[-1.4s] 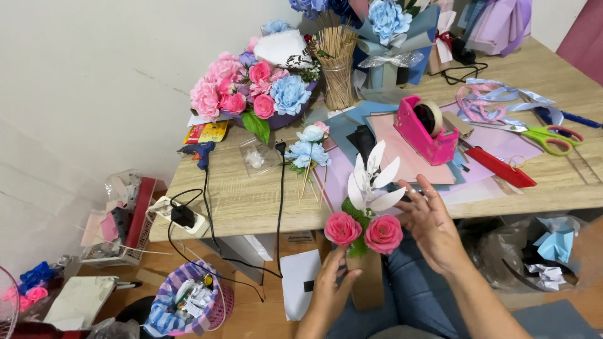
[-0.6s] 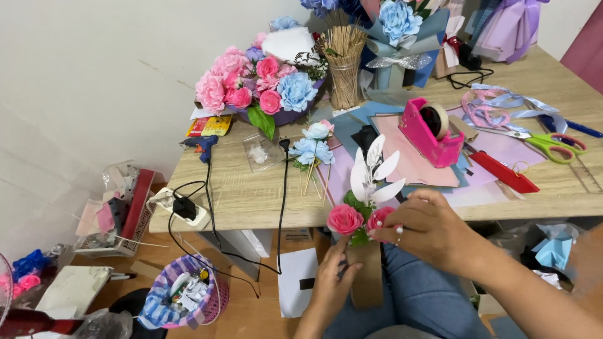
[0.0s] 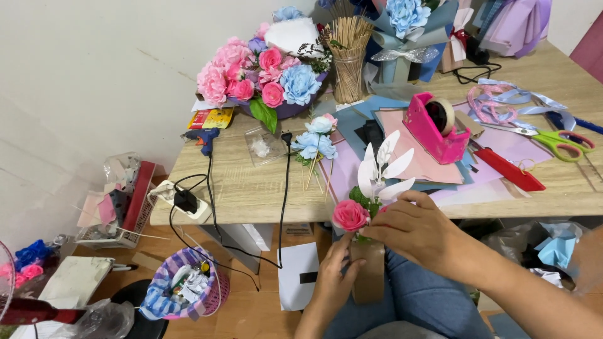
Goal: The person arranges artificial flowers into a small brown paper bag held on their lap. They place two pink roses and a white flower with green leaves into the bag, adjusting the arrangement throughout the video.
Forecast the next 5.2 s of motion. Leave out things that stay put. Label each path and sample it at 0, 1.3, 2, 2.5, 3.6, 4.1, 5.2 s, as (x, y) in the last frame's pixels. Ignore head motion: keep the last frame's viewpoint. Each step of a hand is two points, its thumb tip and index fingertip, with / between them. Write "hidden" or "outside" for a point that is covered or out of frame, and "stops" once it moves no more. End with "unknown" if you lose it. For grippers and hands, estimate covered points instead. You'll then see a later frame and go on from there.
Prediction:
left hand: (362, 261)/(353, 231) (364, 261)/(353, 230) (367, 205)/(368, 183) (364, 212)/(360, 213) (366, 193)/(361, 174) (366, 188)/(362, 180) (368, 194)/(362, 185)
right hand: (383, 236)/(363, 231) (378, 256)/(380, 233) (378, 261)/(376, 240) (378, 254)/(377, 229) (377, 253)/(374, 229) (375, 252)/(371, 229) (374, 251)/(368, 224)

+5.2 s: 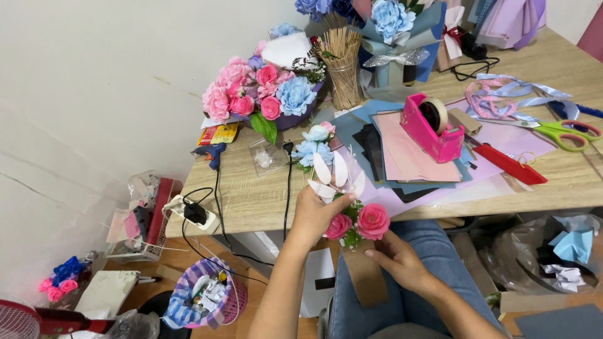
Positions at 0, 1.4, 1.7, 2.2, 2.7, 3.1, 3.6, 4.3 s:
pink rose and white leaf arrangement in brown paper holder: (356, 230) (360, 221) (358, 221) (359, 223) (371, 221) (369, 219) (367, 211) (366, 220)
left hand: (354, 196)/(348, 188) (363, 244)/(349, 229) (362, 246)/(348, 230) (361, 248)/(347, 228) (371, 246)/(361, 226) (368, 240)/(361, 221) (365, 231)/(355, 212) (365, 242)/(354, 220)
right hand: (368, 251)/(362, 226) (374, 250)/(382, 231) (361, 236)/(365, 221) (398, 227)/(399, 223) (380, 251)/(390, 248) (378, 248)/(386, 246) (376, 238)/(376, 223) (376, 248)/(380, 241)

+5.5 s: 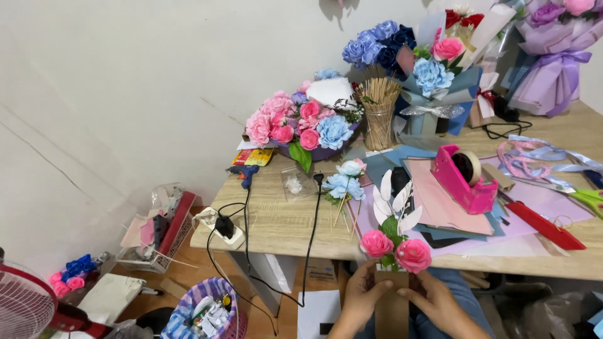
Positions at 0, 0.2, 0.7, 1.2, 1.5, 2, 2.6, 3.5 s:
pink rose and white leaf arrangement in brown paper holder: (394, 256) (392, 258) (394, 259) (395, 261) (393, 260) (396, 251) (394, 241) (392, 238)
left hand: (391, 281)/(383, 258) (388, 282)/(383, 263) (391, 281)/(385, 260) (392, 283)/(385, 262) (391, 283)/(383, 261) (393, 272)/(388, 251) (391, 264)/(378, 241) (384, 271)/(368, 252)
right hand: (401, 290)/(401, 274) (399, 289)/(399, 276) (401, 294)/(413, 293) (401, 292)/(411, 294) (400, 291)/(399, 282) (402, 278)/(403, 277) (401, 273)/(408, 255) (398, 274)/(407, 264)

